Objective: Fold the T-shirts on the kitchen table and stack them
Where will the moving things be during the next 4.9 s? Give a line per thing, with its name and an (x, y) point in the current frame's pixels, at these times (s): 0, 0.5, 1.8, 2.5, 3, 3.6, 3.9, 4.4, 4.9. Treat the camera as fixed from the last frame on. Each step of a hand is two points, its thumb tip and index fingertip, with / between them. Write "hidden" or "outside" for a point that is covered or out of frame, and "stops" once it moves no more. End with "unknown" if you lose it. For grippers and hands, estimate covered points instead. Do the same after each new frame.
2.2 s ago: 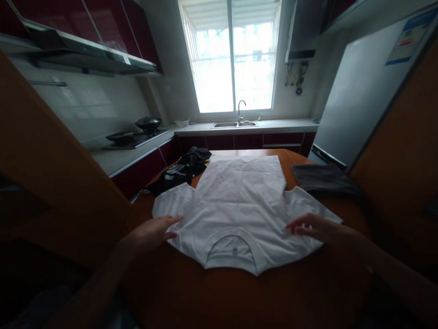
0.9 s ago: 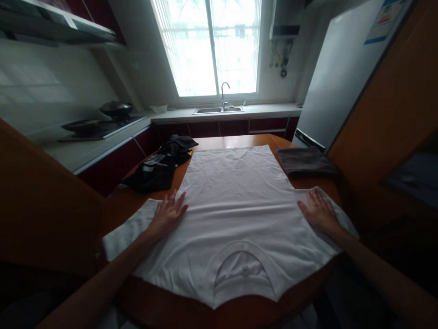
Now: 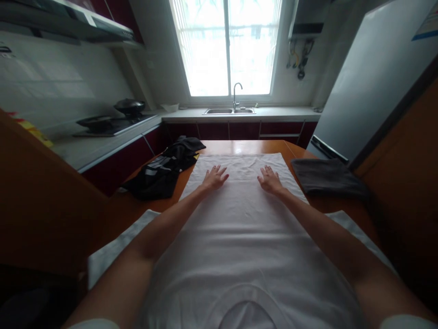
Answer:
white T-shirt: (242, 219) (242, 212) (243, 205) (242, 208) (245, 220) (245, 222) (247, 223) (246, 223) (246, 217)
left hand: (228, 176)/(225, 169) (227, 164)/(224, 159) (219, 156)/(215, 152) (235, 252)/(245, 231) outside/(237, 310) (209, 325)/(223, 293) (210, 318)/(220, 292) (203, 303)/(214, 279) (189, 275)/(189, 252)
right hand: (258, 177)/(261, 170) (257, 164)/(261, 159) (264, 156)/(269, 153) (254, 255)/(244, 231) outside/(256, 292) (275, 317)/(262, 280) (275, 318)/(263, 280) (275, 316)/(264, 279) (290, 284)/(282, 257)

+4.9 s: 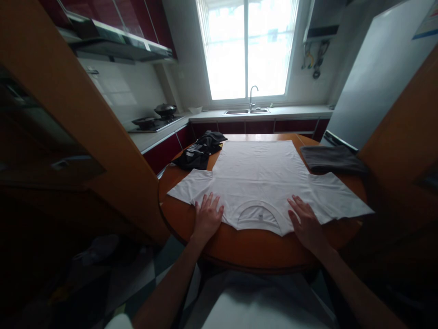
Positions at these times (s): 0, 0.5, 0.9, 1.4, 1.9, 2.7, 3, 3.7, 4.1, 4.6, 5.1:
left hand: (222, 207)/(220, 197) (222, 209)/(219, 199) (227, 212)/(225, 200) (226, 213)/(225, 199) (233, 218)/(233, 203) (234, 219)/(234, 204) (219, 204)/(222, 195) (177, 190)/(171, 190) (178, 184)/(176, 186) (224, 171)/(219, 173) (219, 170)/(223, 169)
right hand: (289, 213)/(285, 202) (299, 220)/(303, 207) (301, 216)/(303, 203) (303, 219)/(305, 208) (277, 221)/(274, 209) (278, 222)/(275, 211) (278, 222)/(275, 211) (278, 223)/(275, 211) (278, 214)/(276, 205) (236, 173)/(232, 176) (237, 175)/(230, 179)

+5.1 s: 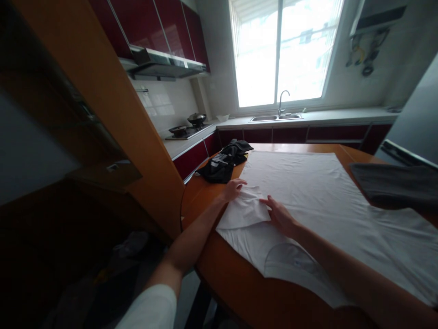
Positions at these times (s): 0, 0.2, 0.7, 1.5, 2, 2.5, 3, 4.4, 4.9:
left hand: (245, 185)/(249, 184) (251, 192)/(254, 188) (248, 189)/(250, 182) (244, 199)/(245, 189) (244, 205)/(246, 194) (239, 217)/(243, 202) (256, 191)/(252, 183) (253, 189)/(260, 188) (253, 190)/(257, 184)
right hand: (266, 196)/(257, 199) (261, 201)/(256, 195) (266, 212)/(259, 202) (257, 219)/(254, 206) stops

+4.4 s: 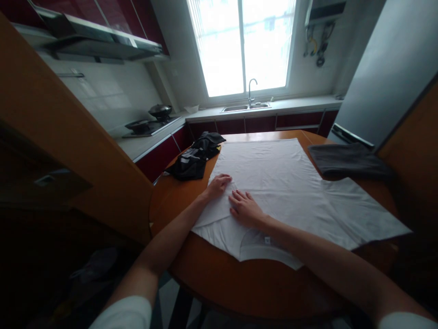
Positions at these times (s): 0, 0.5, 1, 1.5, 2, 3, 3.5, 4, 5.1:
white T-shirt: (267, 186) (266, 185) (267, 185) (266, 186) (262, 186) (256, 180) stops
left hand: (226, 182)/(233, 180) (227, 183)/(230, 176) (228, 183)/(226, 175) (230, 185)/(233, 177) stops
right hand: (231, 209)/(228, 197) (231, 209)/(228, 198) (231, 209)/(227, 198) (230, 209)/(228, 194) (230, 204)/(229, 193) (378, 206)/(380, 208) (362, 186)/(360, 187) (302, 170)/(304, 176) (321, 190)/(320, 177)

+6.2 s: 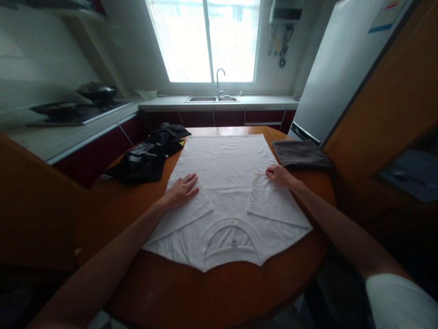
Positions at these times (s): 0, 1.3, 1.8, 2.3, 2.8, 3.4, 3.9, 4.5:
left hand: (198, 188)/(198, 178) (197, 189)/(198, 178) (197, 188)/(197, 178) (197, 188)/(198, 178) (202, 198)/(204, 181) (211, 213)/(218, 196) (214, 215)/(223, 197) (228, 237)/(243, 218)
right hand: (267, 174)/(266, 175) (257, 178)/(257, 169) (272, 165)/(269, 159) (263, 175)/(264, 165) (259, 181)/(258, 169) (260, 181)/(258, 170) (291, 155)/(285, 153) (270, 189)/(264, 179)

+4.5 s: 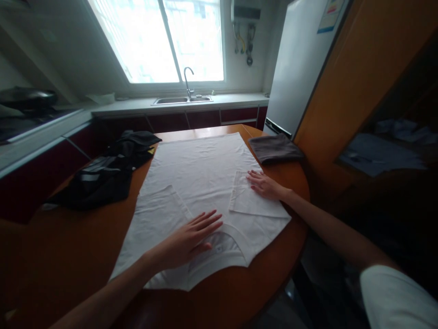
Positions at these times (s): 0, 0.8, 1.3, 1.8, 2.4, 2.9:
left hand: (211, 246)/(225, 223) (215, 250)/(228, 229) (215, 251)/(228, 231) (207, 234)/(216, 214) (205, 224)/(208, 205) (199, 263)/(203, 229)
right hand: (251, 187)/(244, 178) (227, 195)/(233, 182) (225, 204)/(226, 190) (226, 204)/(227, 190) (226, 204)/(226, 190) (235, 236)/(229, 215)

